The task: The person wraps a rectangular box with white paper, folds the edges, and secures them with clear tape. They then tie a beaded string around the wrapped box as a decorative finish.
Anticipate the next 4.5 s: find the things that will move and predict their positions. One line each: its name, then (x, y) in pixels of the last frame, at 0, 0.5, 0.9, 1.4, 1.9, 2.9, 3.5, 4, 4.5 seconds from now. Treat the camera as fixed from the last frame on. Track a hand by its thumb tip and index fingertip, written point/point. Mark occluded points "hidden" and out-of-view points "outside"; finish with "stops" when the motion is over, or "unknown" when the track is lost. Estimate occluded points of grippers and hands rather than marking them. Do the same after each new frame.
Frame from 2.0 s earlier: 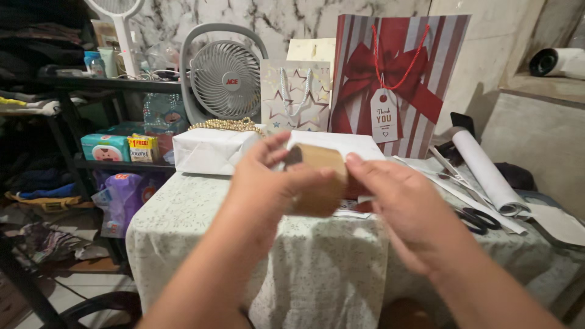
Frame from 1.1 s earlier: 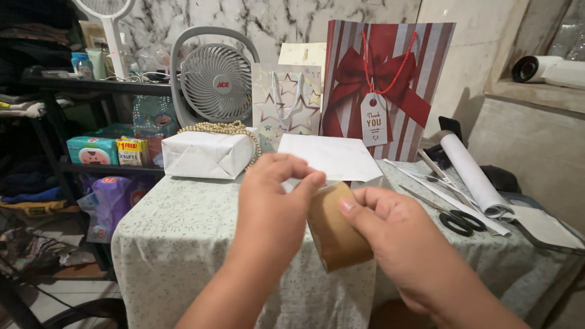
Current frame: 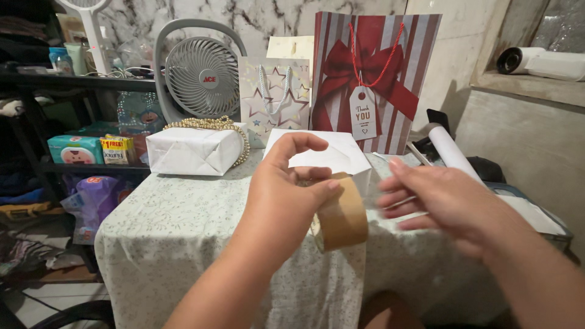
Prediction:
roll of clear packing tape with brownish tint: (340, 214) (344, 222) (340, 222) (321, 224) (327, 232) (300, 233) (175, 199) (197, 201) (197, 201)
black-handled scissors: (432, 206) (432, 205) (423, 207) (441, 188) (406, 181) (399, 178) (420, 211) (410, 218) (410, 218)
left hand: (337, 188)/(323, 148) (344, 194)/(331, 156) (342, 189)/(329, 152) (329, 182)/(313, 150) (340, 194)/(328, 157) (324, 195)/(325, 138) (221, 189)/(250, 167) (285, 184)/(271, 149) (298, 180)/(258, 141)
right hand: (404, 168)/(393, 196) (445, 219)/(459, 216) (443, 225)/(450, 215) (437, 220)/(442, 201) (413, 214)/(436, 199) (409, 202)/(431, 193) (419, 217)/(449, 210) (329, 152)/(326, 155) (326, 151)/(325, 158)

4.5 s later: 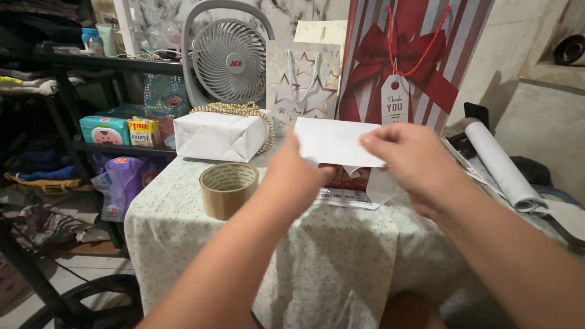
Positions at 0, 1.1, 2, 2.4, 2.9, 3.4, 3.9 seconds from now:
large flat box in white wrapping paper: (338, 155) (348, 158) (335, 150) (339, 150) (342, 146) (353, 155) (349, 156)
strip of clear tape: hidden (375, 122) (396, 120) (406, 118) (400, 117) (403, 115) (378, 116)
left hand: (331, 168)/(290, 126) (334, 172)/(342, 145) (394, 177)/(388, 158) (386, 174)/(393, 142) (372, 174)/(380, 152) (324, 178)/(342, 141) (325, 178)/(340, 142)
right hand: (363, 140)/(361, 147) (382, 173)/(389, 133) (406, 170)/(406, 127) (403, 168)/(411, 130) (395, 171)/(407, 127) (395, 172)/(410, 124) (378, 182)/(387, 124)

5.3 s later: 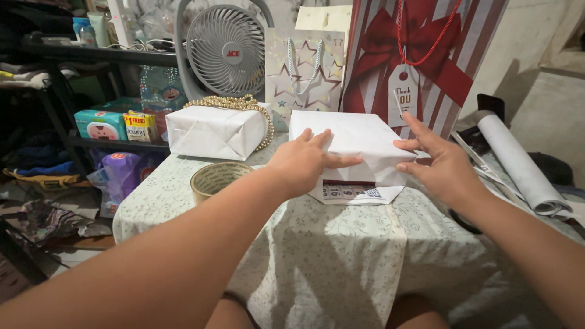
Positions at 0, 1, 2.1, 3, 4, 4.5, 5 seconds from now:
roll of clear packing tape with brownish tint: (218, 180) (218, 180) (218, 180) (218, 180) (218, 180) (218, 180) (232, 212)
large flat box in white wrapping paper: (353, 150) (354, 162) (350, 148) (348, 141) (348, 143) (360, 143) (360, 143)
left hand: (310, 165)/(364, 160) (313, 170)/(364, 160) (317, 174)/(360, 159) (340, 175)/(357, 158) (323, 169)/(360, 157) (266, 187)/(262, 147) (252, 183)/(244, 177)
right hand: (399, 169)/(407, 112) (401, 168)/(413, 110) (364, 180)/(362, 184) (364, 184)/(386, 174) (376, 182)/(374, 148) (446, 195)/(466, 184) (468, 224)/(494, 228)

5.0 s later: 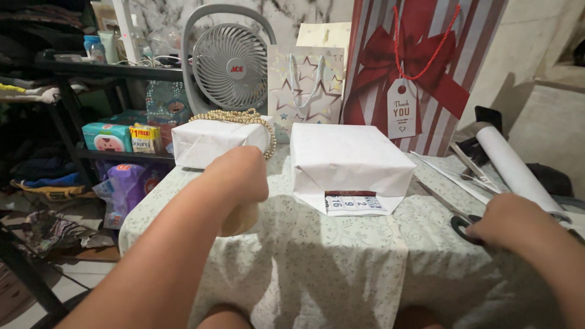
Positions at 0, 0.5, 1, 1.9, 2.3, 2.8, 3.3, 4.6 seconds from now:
roll of clear packing tape with brownish tint: (238, 218) (291, 173) (326, 202) (338, 206) (334, 202) (343, 199) (322, 196) hidden
black-handled scissors: (459, 218) (512, 170) (347, 176) (369, 175) (359, 172) (372, 165) (443, 165) (441, 154)
left hand: (256, 191)/(249, 185) (291, 144)/(283, 145) (302, 143)/(310, 165) (327, 171)/(324, 168) (329, 162)/(327, 165) (344, 150)/(340, 144) (327, 159)/(315, 126) (285, 174)/(310, 140)
right hand: (469, 232)/(495, 236) (467, 187)/(494, 212) (325, 195)/(322, 195) (341, 201)/(334, 199) (338, 194)/(333, 197) (349, 183)/(343, 194) (424, 196)/(432, 192) (423, 169)/(459, 174)

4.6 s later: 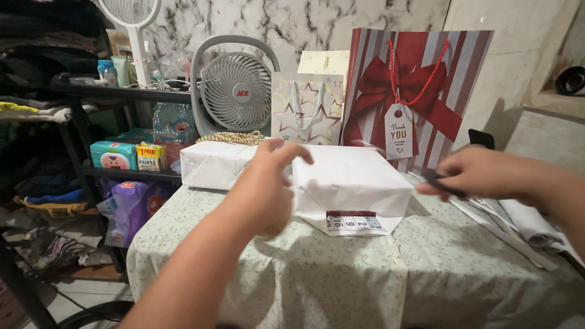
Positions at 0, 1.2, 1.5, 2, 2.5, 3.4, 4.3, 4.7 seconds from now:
black-handled scissors: (431, 180) hidden hidden hidden hidden (447, 227) stops
strip of clear tape: hidden (344, 181) (348, 183) (354, 182) hidden hidden (384, 148) (353, 192)
left hand: (285, 196)/(309, 164) (344, 215)/(337, 179) (346, 215)/(339, 181) (348, 204)/(345, 178) (324, 225)/(315, 190) (325, 227)/(326, 218) (327, 198)/(321, 189) (324, 194)/(330, 196)
right hand: (417, 192)/(451, 197) (363, 175)/(352, 184) (363, 183)/(359, 191) (376, 183)/(367, 187) (382, 209)/(380, 190) (377, 218)/(381, 180) (383, 203)/(395, 151) (373, 196)/(373, 198)

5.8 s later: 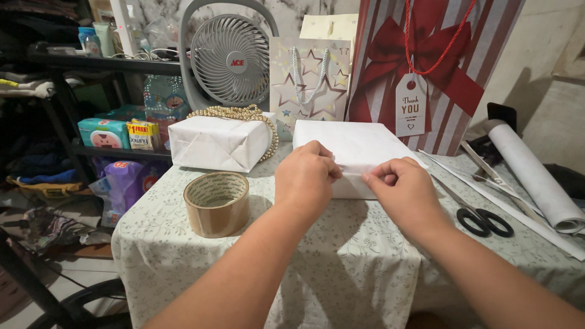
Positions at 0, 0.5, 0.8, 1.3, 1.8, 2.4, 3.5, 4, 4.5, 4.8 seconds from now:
roll of clear packing tape with brownish tint: (218, 204) (218, 204) (218, 204) (218, 204) (218, 204) (218, 204) (334, 202) (348, 207) (326, 204) (339, 211)
black-handled scissors: (473, 214) (473, 214) (473, 214) (473, 214) (473, 214) (473, 214) (376, 175) (379, 159) (443, 152) (448, 166)
large flat box in white wrapping paper: (351, 157) (351, 159) (352, 159) (360, 158) (364, 160) (378, 164) stops
left hand: (329, 175)/(337, 175) (327, 177)/(332, 160) (324, 175)/(341, 160) (363, 175)/(340, 158) (343, 171)/(337, 163) (273, 182)/(263, 153) (326, 142)/(325, 147) (351, 135)/(347, 138) (330, 156)/(318, 123) (346, 161)/(336, 125)
right hand: (365, 180)/(374, 181) (362, 175)/(395, 168) (367, 178)/(384, 165) (372, 178)/(386, 164) (377, 175)/(384, 165) (469, 202)/(482, 193) (351, 175)/(339, 173) (361, 162)/(348, 166) (433, 170)/(443, 184) (462, 196)/(468, 185)

